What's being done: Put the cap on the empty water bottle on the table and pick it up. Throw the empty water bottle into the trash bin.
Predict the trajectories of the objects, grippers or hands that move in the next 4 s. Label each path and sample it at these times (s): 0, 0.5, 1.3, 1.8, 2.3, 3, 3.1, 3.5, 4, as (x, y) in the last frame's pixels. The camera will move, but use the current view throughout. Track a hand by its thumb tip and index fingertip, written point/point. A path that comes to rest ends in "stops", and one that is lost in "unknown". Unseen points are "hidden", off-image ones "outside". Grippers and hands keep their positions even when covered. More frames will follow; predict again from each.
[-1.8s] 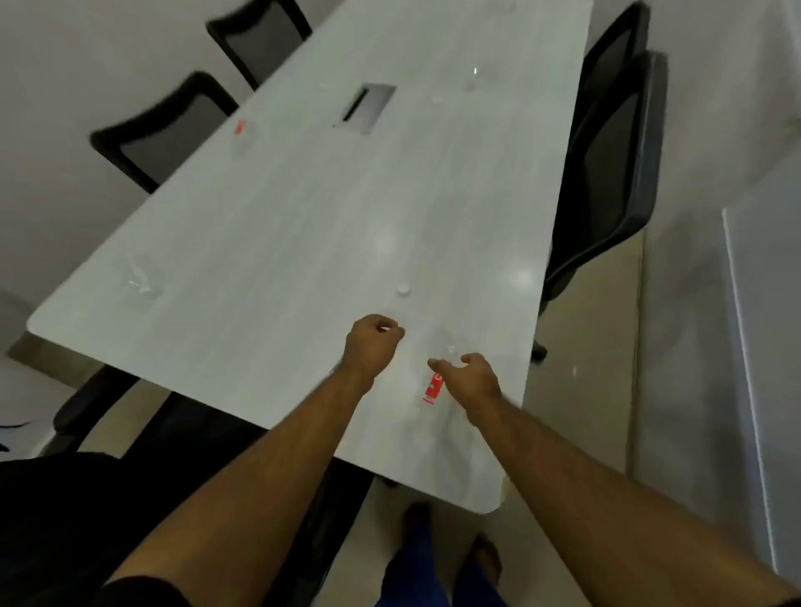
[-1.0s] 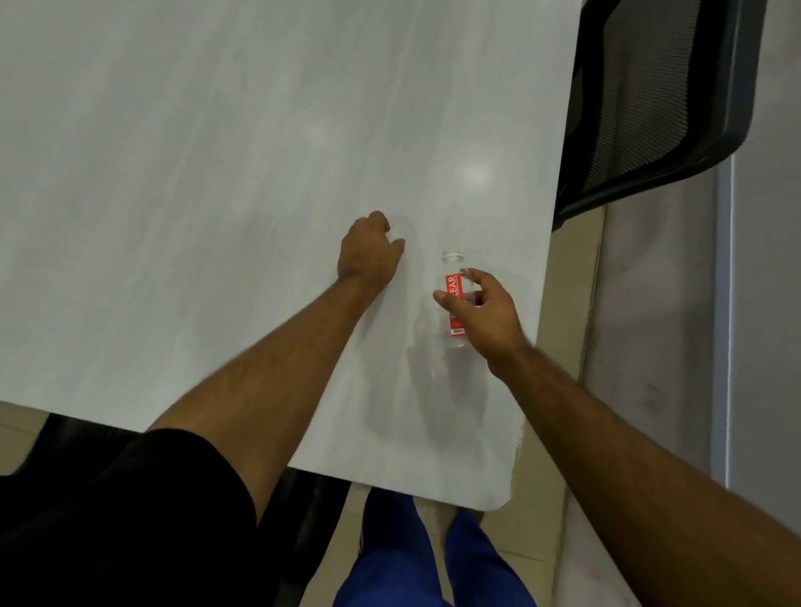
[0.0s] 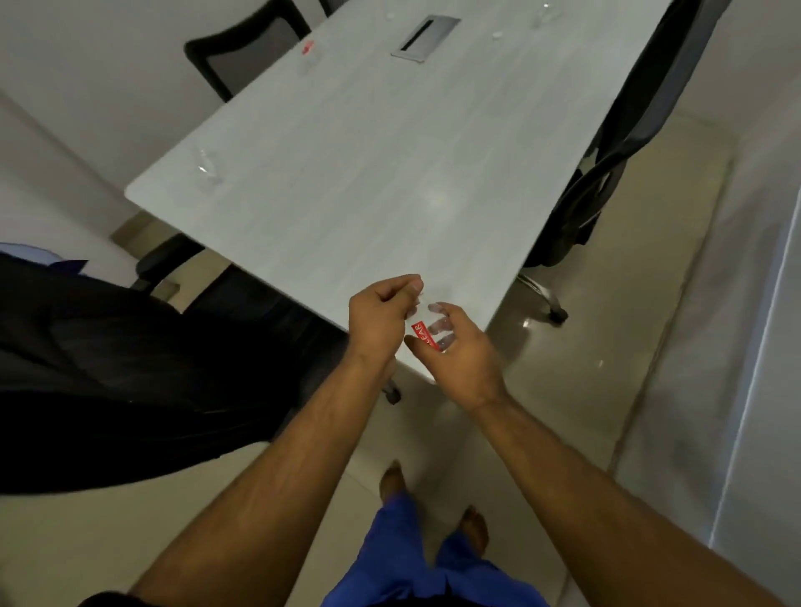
clear bottle with red label: (432, 332) (221, 472) outside outside outside (49, 164) (79, 160) (151, 170) (60, 188)
white bottle cap: (417, 298) (187, 419) outside outside outside (66, 139) (93, 137) (156, 148) (52, 171)
clear bottle with red label: (205, 164) (205, 164) (205, 164) (205, 164) (205, 164) (205, 164) (205, 164) (208, 162) (119, 190)
left hand: (418, 285)/(419, 278) (171, 416)/(173, 406) outside outside outside (74, 143)/(88, 142) (108, 141)/(125, 139) (192, 159)/(214, 148) (105, 178)/(118, 191)
right hand: (408, 333)/(431, 305) (190, 460)/(205, 443) outside outside outside (49, 147)/(74, 163) (80, 145)/(99, 160) (151, 154)/(167, 171) (60, 186)/(67, 182)

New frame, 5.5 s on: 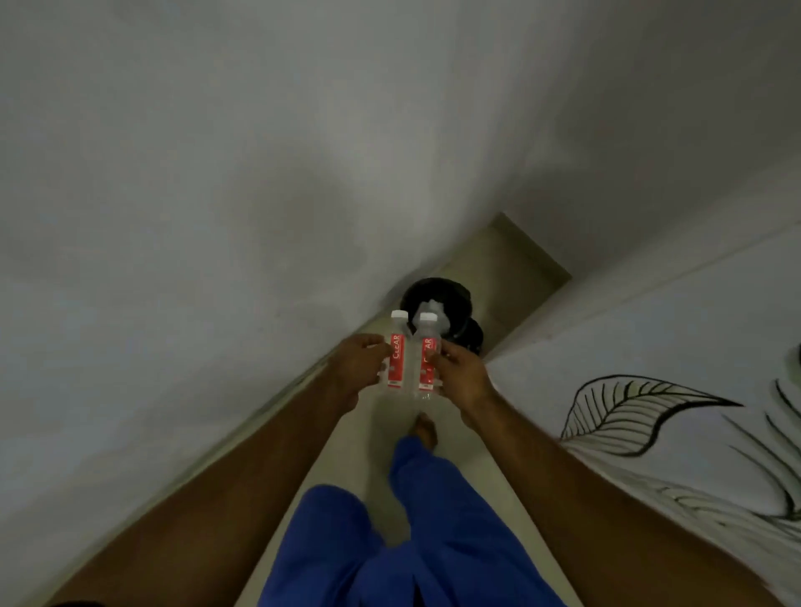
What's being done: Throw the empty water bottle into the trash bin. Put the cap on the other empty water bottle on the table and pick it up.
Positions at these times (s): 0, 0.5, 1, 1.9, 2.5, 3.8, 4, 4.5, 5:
clear bottle with red label: (427, 358) (438, 313) hidden hidden hidden hidden hidden hidden hidden
white bottle cap: (428, 318) (451, 295) hidden hidden hidden hidden hidden hidden hidden
clear bottle with red label: (397, 352) (425, 308) hidden hidden hidden hidden hidden hidden hidden
left hand: (390, 346)/(391, 349) (424, 298)/(428, 304) (427, 304)/(430, 304) outside unknown
right hand: (427, 352)/(426, 346) (442, 311)/(439, 312) (441, 317)/(442, 314) outside unknown

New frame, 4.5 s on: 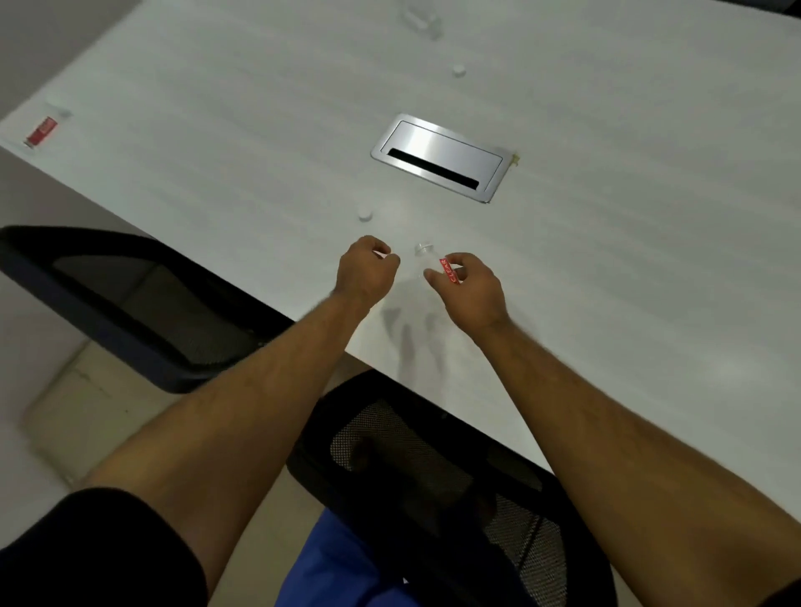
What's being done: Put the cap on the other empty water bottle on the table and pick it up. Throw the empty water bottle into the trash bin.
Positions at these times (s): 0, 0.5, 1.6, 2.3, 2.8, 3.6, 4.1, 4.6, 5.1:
clear bottle with red label: (442, 270) (401, 244) outside outside outside (47, 117) (28, 286) outside outside
white bottle cap: (364, 214) hidden hidden outside outside (31, 72) outside outside outside
clear bottle with red label: (44, 129) (44, 129) (44, 129) (44, 129) (49, 120) (58, 103) (35, 229) (86, 606) outside
left hand: (394, 256)/(387, 252) (369, 217)/(375, 214) outside outside outside (36, 92)/(60, 93) outside/(34, 223) outside outside
right hand: (428, 268)/(446, 259) (387, 227)/(411, 227) outside outside outside (30, 95)/(42, 104) outside/(18, 268) outside outside

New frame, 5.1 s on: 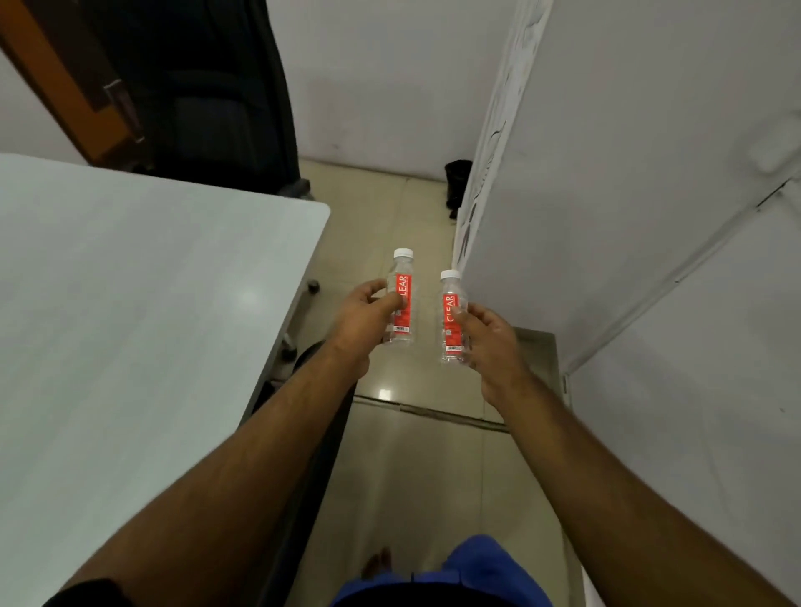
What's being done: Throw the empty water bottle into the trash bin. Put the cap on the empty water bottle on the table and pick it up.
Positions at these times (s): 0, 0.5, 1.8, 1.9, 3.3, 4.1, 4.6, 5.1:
clear bottle with red label: (452, 319) (449, 174) (461, 68) (466, 68) hidden hidden hidden hidden
white bottle cap: (449, 274) (448, 145) (468, 59) (475, 59) hidden hidden hidden hidden
clear bottle with red label: (400, 298) (415, 170) (450, 69) (457, 68) hidden hidden hidden hidden
left hand: (404, 295)/(398, 284) (421, 154)/(415, 155) (452, 57)/(450, 60) (458, 55)/(458, 57) (469, 131)/(469, 137) (397, 25)/(396, 20) outside (125, 3)/(123, 6)
right hand: (455, 308)/(456, 304) (453, 162)/(452, 166) (464, 65)/(465, 67) (470, 62)/(470, 69) (468, 136)/(469, 139) (369, 25)/(372, 30) outside outside

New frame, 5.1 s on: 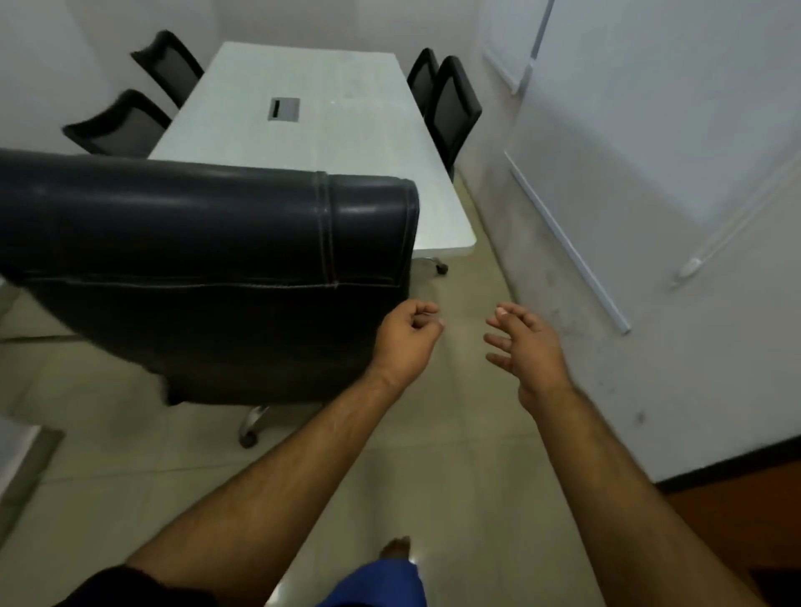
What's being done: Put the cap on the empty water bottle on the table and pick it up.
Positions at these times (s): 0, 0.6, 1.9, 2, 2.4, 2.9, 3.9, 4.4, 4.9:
clear bottle with red label: hidden (352, 90) (352, 90) (352, 90) (352, 90) (351, 93) (381, 49) (398, 29) (401, 27)
white bottle cap: hidden hidden (334, 102) (334, 102) (334, 102) (334, 102) (368, 40) (389, 26) (390, 18)
left hand: (439, 320)/(438, 313) (499, 190)/(496, 188) (419, 45)/(415, 45) (415, 43)/(411, 42) (378, 62)/(373, 65) (352, 92)/(347, 95) (369, 36)/(367, 34) (390, 23)/(389, 22) (389, 13)/(388, 13)
right hand: (497, 310)/(495, 304) (541, 175)/(536, 175) (433, 27)/(429, 29) (427, 25)/(423, 28) (384, 51)/(379, 53) (359, 87)/(348, 87) (379, 38)/(376, 44) (402, 24)/(394, 21) (398, 13)/(397, 24)

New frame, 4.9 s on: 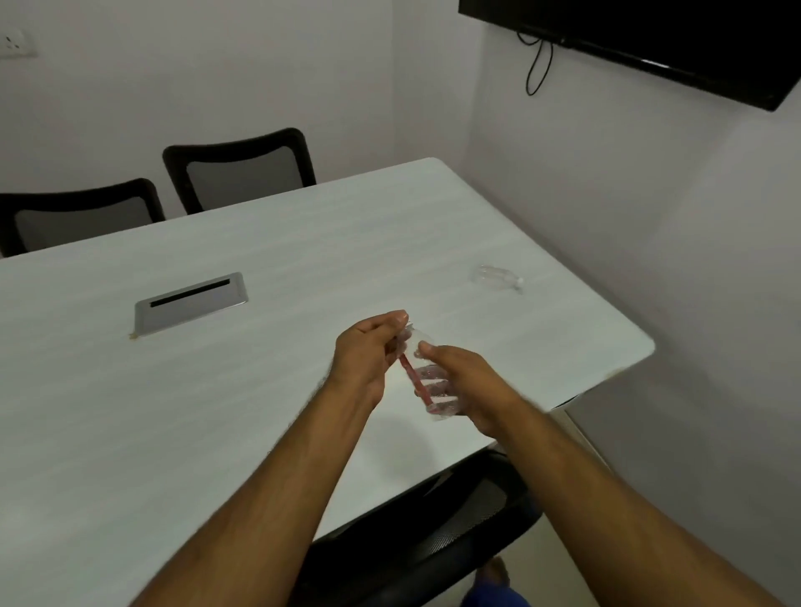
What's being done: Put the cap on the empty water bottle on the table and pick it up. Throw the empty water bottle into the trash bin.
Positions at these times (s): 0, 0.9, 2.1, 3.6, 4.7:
clear bottle with red label: (428, 375) (555, 282) outside hidden outside
white bottle cap: (407, 330) (550, 258) outside hidden outside
clear bottle with red label: (498, 277) (503, 286) outside hidden outside
left hand: (405, 321)/(404, 318) (500, 283)/(497, 272) outside unknown
right hand: (419, 344)/(412, 361) (554, 274)/(552, 279) outside unknown

